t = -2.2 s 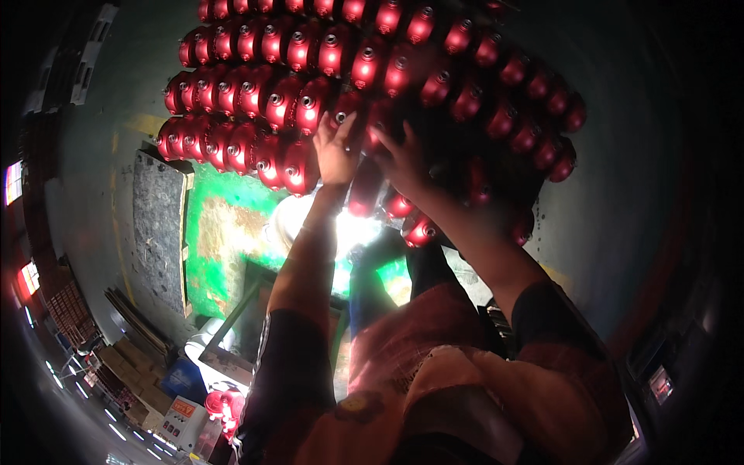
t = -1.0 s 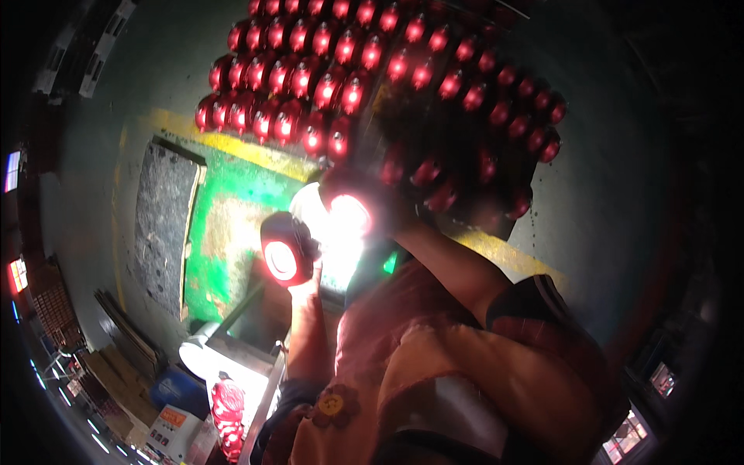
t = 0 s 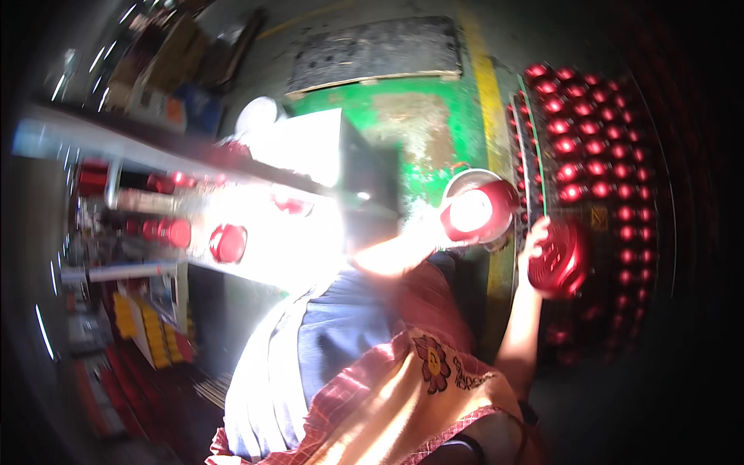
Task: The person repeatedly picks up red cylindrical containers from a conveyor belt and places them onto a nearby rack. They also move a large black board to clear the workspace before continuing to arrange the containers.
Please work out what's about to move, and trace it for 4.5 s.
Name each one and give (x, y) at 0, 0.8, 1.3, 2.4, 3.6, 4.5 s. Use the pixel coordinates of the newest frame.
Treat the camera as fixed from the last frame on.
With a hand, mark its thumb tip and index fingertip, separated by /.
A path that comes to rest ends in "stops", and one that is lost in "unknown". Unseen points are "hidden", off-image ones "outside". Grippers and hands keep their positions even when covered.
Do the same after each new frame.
red round bottle: (479, 212) (274, 311) (206, 232) hidden hidden hidden
red round bottle: (560, 258) (442, 348) (221, 197) hidden hidden hidden
left hand: (444, 210)/(475, 218) (253, 295)/(268, 283) (216, 240)/(207, 227) (218, 247)/(215, 238) (196, 285)/(189, 278) (184, 286)/(178, 278)
right hand: (574, 246)/(558, 219) (459, 346)/(431, 323) (220, 197)/(227, 172) (194, 183)/(192, 175) (168, 258)/(170, 253) (157, 272)/(161, 267)

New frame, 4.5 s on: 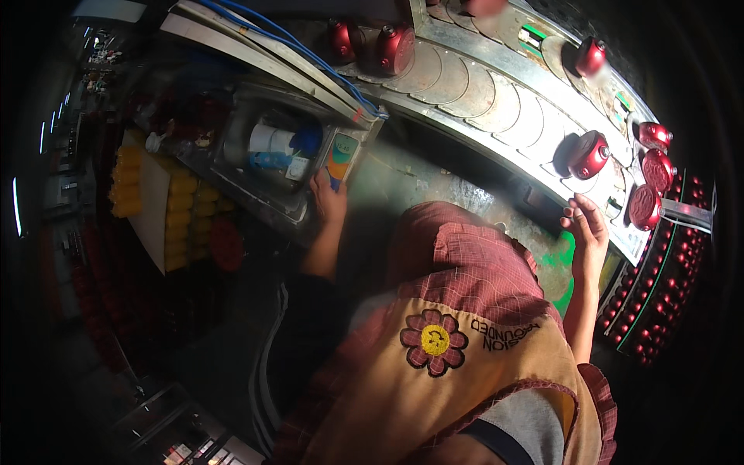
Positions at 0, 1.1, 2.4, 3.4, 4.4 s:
left hand: (341, 183)/(322, 166) (320, 170)/(314, 165) (341, 192)/(325, 180) (330, 195)/(320, 188) (316, 203)/(316, 205)

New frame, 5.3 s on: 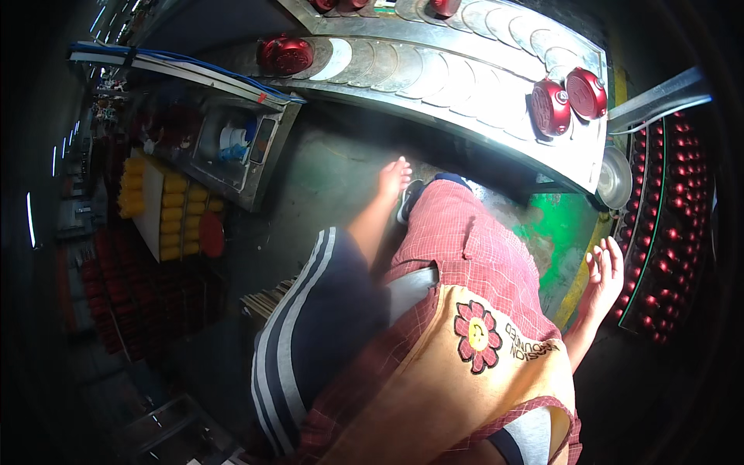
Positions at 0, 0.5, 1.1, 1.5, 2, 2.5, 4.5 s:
red round bottle: hidden hidden (662, 226) (662, 226) (665, 235) (658, 224) (369, 12)
red round bottle: hidden hidden (655, 267) (655, 267) (655, 267) (658, 269) outside
left hand: (406, 158)/(411, 165) (562, 191)/(558, 195) (668, 233)/(664, 234) (671, 228)/(671, 226) (668, 246)/(671, 246) (660, 250)/(658, 251) (338, 13)/outside
right hand: (607, 253)/(609, 241) (638, 290)/(641, 281) (649, 311)/(649, 308) (649, 293)/(654, 293) (657, 285)/(658, 285) (666, 273)/(666, 272) outside

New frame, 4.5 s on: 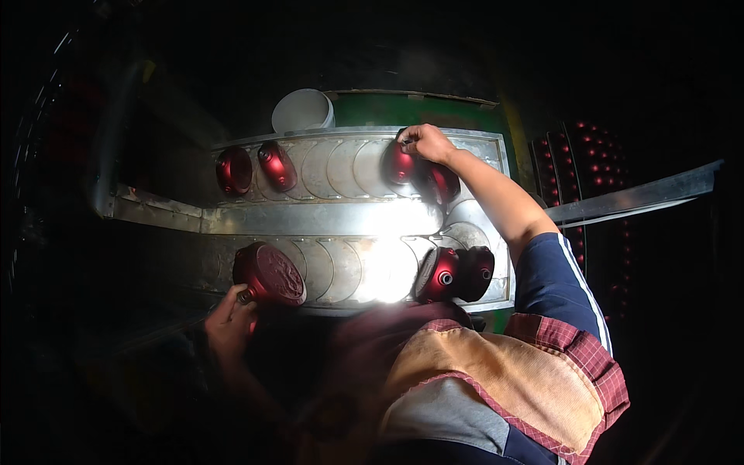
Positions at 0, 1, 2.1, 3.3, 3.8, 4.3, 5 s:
red round bottle: (270, 277) (272, 162) hidden hidden hidden hidden hidden
red round bottle: (606, 304) (606, 304) (606, 304) (606, 304) (606, 304) (606, 304) (597, 317)
left hand: (251, 308)/(243, 286) (254, 158)/(260, 146) (321, 269)/(319, 258) (521, 280)/(522, 266) (584, 270)/(587, 261) (614, 277)/(616, 277) (616, 284)/(616, 270)
right hand: (405, 147)/(401, 140) (493, 233)/(514, 194) (521, 185)/(515, 144) (505, 164)/(502, 153) (598, 278)/(596, 271) (625, 295)/(623, 293) (608, 302)/(608, 312)

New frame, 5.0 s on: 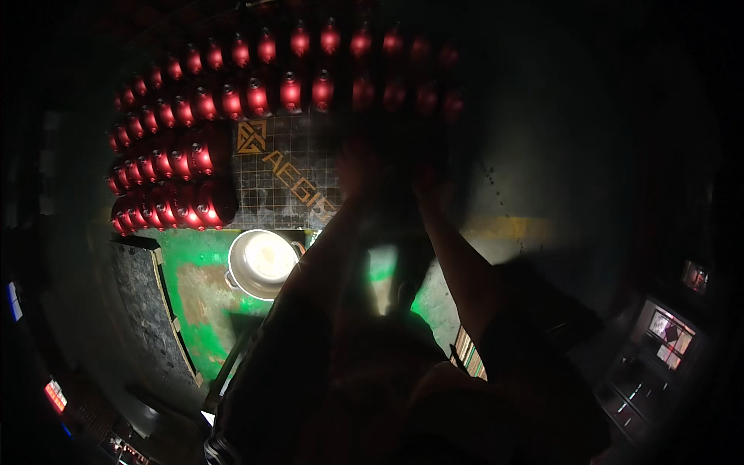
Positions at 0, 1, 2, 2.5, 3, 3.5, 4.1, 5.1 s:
red round bottle: (363, 163) outside outside outside outside hidden hidden hidden
red round bottle: (432, 180) (297, 361) (384, 423) (358, 443) outside outside hidden hidden
left hand: (382, 161)/(348, 140) (222, 386)/(214, 360) (320, 459)/(316, 442) outside (257, 457)/(255, 463) (251, 460)/(245, 459) outside outside
right hand: (413, 180)/(437, 176) (307, 280)/(284, 293) (393, 373)/(366, 384) (362, 414)/(349, 411) outside (243, 447)/(226, 442) (301, 451)/(278, 446) (266, 403)/(248, 392)

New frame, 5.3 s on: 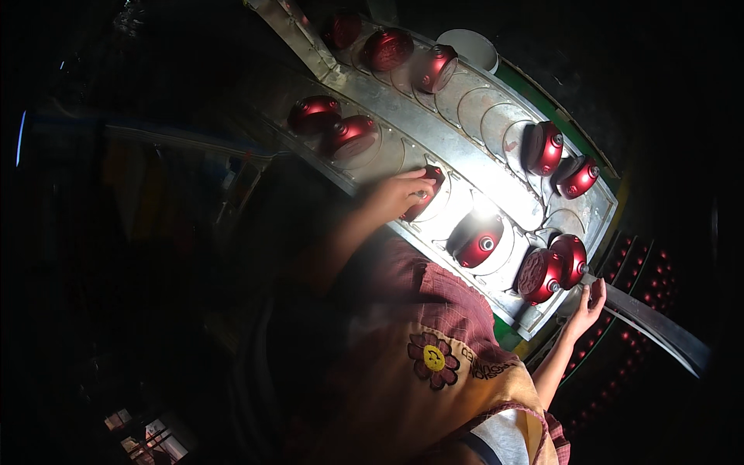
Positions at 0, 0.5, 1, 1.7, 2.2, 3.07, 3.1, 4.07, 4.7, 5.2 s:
red round bottle: hidden hidden hidden hidden hidden (615, 424) (615, 424) (622, 396) (634, 334) (624, 328)
red round bottle: hidden hidden hidden hidden hidden (588, 446) (588, 446) (593, 431) (627, 365) (620, 363)
left hand: (422, 201)/(431, 192) (402, 180)/(392, 144) (470, 233)/(453, 194) (559, 353)/(561, 345) (565, 423)/(567, 419) (611, 419)/(614, 417) (610, 420)/(614, 419) (625, 386)/(623, 375) (627, 323)/(626, 332) (619, 317)/(618, 323)
right hand: (588, 287)/(601, 280) (593, 293)/(601, 282) (585, 306)/(592, 295) (571, 404)/(578, 397) (552, 458)/(557, 453) (579, 443)/(582, 447) (582, 442)/(586, 446) (585, 439)/(587, 433) (622, 357)/(621, 354) (615, 356)/(615, 350)

